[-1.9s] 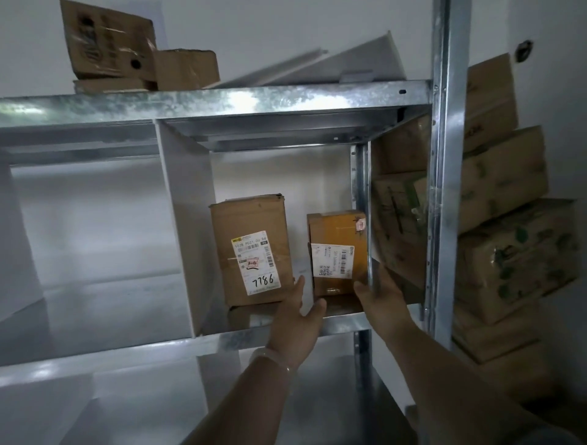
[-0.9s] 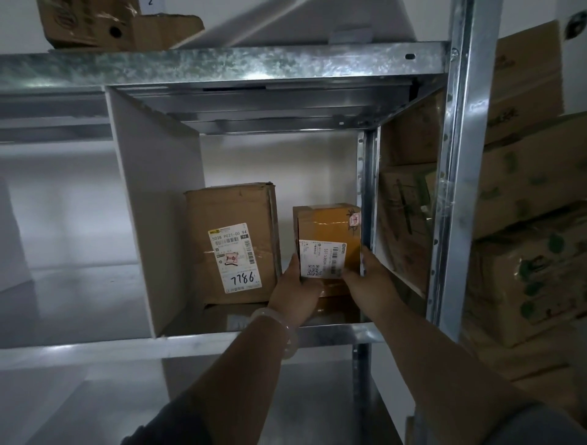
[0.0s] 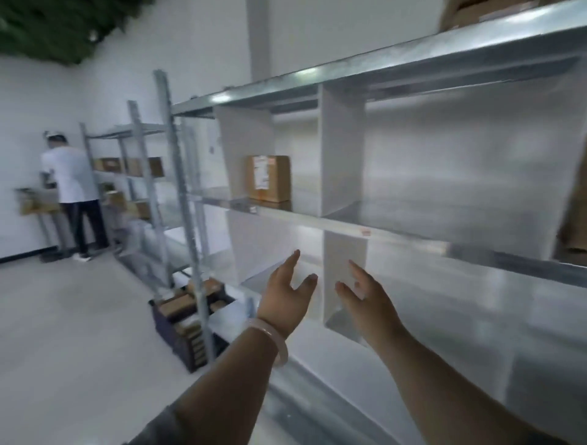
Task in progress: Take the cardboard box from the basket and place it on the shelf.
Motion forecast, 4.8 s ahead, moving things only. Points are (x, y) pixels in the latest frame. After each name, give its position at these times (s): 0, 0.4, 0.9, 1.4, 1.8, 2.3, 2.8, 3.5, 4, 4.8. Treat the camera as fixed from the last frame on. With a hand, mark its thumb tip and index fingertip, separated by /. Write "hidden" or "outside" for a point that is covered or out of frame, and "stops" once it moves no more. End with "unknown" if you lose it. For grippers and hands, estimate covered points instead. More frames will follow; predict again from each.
brown box with white printed label: hidden hidden (189, 324) (189, 324) (189, 324) (189, 324) (189, 324) (189, 324) (188, 324) (190, 298)
left hand: (314, 273)/(299, 249) (185, 298)/(180, 288) (148, 265)/(140, 259) (120, 250)/(117, 245) (138, 246)/(140, 245) (150, 247)/(153, 245) (167, 255)/(171, 255) (178, 291)/(183, 291) (187, 319)/(191, 318) (186, 292)/(189, 291)
right hand: (336, 279)/(348, 256) (201, 296)/(212, 280) (167, 262)/(176, 256) (142, 251)/(152, 248) (147, 248)/(157, 247) (163, 248)/(172, 249) (177, 265)/(185, 268) (182, 300)/(187, 300) (190, 323)/(193, 323) (191, 297)/(197, 297)

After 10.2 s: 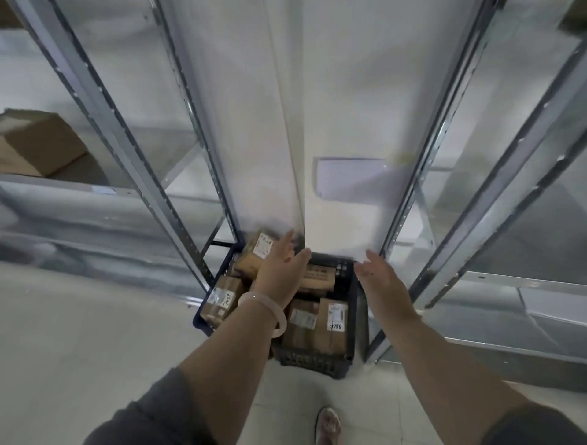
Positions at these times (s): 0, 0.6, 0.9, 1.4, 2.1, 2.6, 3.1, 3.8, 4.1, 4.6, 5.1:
brown box with red-topped 7786 label: (331, 327) (331, 327) (331, 327) (330, 321) (329, 327) (330, 326) (328, 325) (316, 250) (325, 198) (339, 187) outside
left hand: (308, 249)/(296, 228) (300, 273)/(294, 264) (312, 297)/(307, 289) (325, 317)/(316, 302) (322, 321)/(319, 316) (323, 322)/(318, 315) (319, 321)/(318, 317) (308, 240)/(307, 233) (314, 185)/(312, 169) (321, 141)/(327, 120) unknown
right hand: (356, 261)/(363, 249) (331, 285)/(333, 278) (335, 310)/(335, 306) (331, 319)/(337, 318) (328, 323)/(339, 326) (327, 320)/(343, 325) (330, 323)/(340, 326) (328, 247)/(336, 247) (341, 194)/(349, 183) (380, 173)/(393, 142) unknown

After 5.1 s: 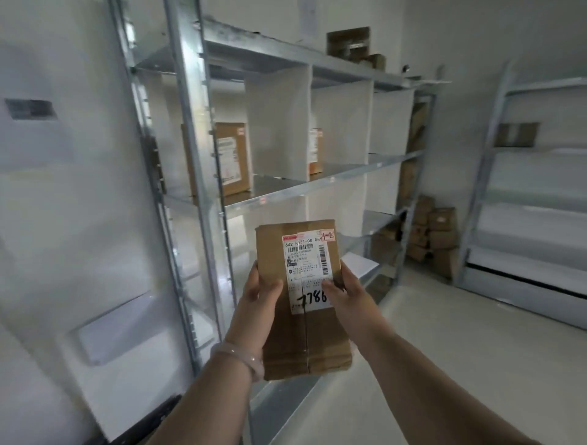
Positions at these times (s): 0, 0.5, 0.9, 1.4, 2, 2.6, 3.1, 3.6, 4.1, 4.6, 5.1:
brown box with red-topped 7786 label: (303, 298) (376, 250) (382, 212) (403, 178) (384, 141) (356, 140) (344, 142) (339, 140) stops
left hand: (284, 275)/(278, 253) (362, 225)/(352, 211) (371, 191)/(364, 183) (398, 161)/(388, 155) (384, 126)/(372, 117) (357, 133)/(347, 120) (348, 137)/(339, 124) (343, 137)/(338, 123) (343, 138)/(329, 128) (359, 141)/(343, 133) (338, 174)/(319, 163)
right hand: (322, 280)/(320, 258) (393, 240)/(400, 218) (397, 206)/(407, 186) (417, 170)/(425, 152) (394, 134)/(396, 124) (364, 135)/(362, 128) (352, 140)/(351, 130) (347, 141)/(347, 129) (347, 137)/(347, 127) (357, 145)/(359, 134) (342, 172)/(334, 159)

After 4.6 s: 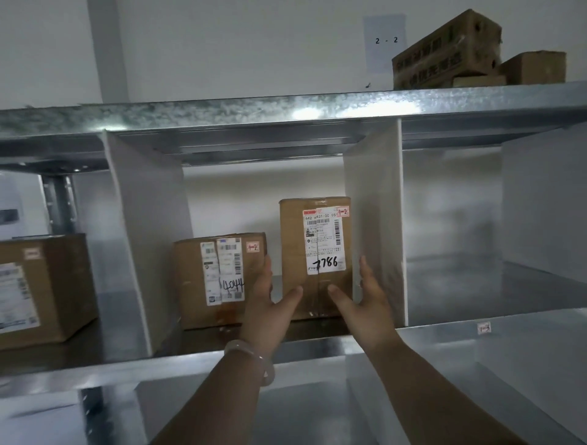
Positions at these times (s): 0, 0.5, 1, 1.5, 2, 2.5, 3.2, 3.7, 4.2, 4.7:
left hand: (307, 280)/(280, 250) (34, 411)/(20, 359) outside outside outside outside outside outside outside outside
right hand: (327, 283)/(354, 250) (49, 410)/(119, 341) outside outside outside outside outside outside outside outside

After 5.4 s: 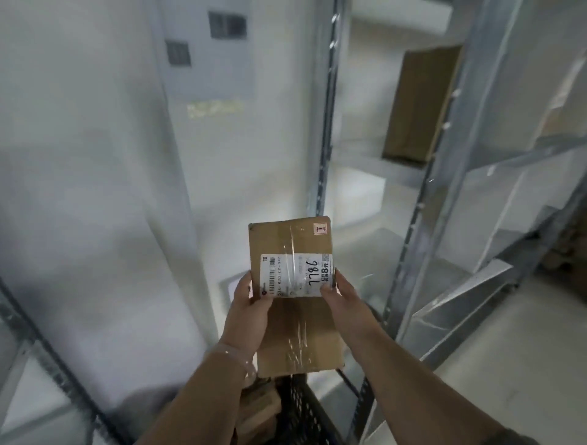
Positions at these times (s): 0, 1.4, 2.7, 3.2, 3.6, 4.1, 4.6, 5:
taped brown box with sideways 7786 label: (295, 295) outside outside (564, 80) (536, 85) (536, 83) (566, 76) outside
left hand: (271, 290)/(269, 266) outside (574, 74)/(549, 53) (555, 79)/(522, 58) (515, 101)/(499, 66) (511, 108)/(489, 72) (536, 113)/(519, 83) (568, 137)/(539, 116)
right hand: (324, 282)/(321, 264) outside (573, 84)/(582, 66) (540, 89)/(543, 73) (518, 93)/(519, 79) (530, 87)/(511, 85) (548, 106)/(521, 100) (562, 138)/(544, 132)

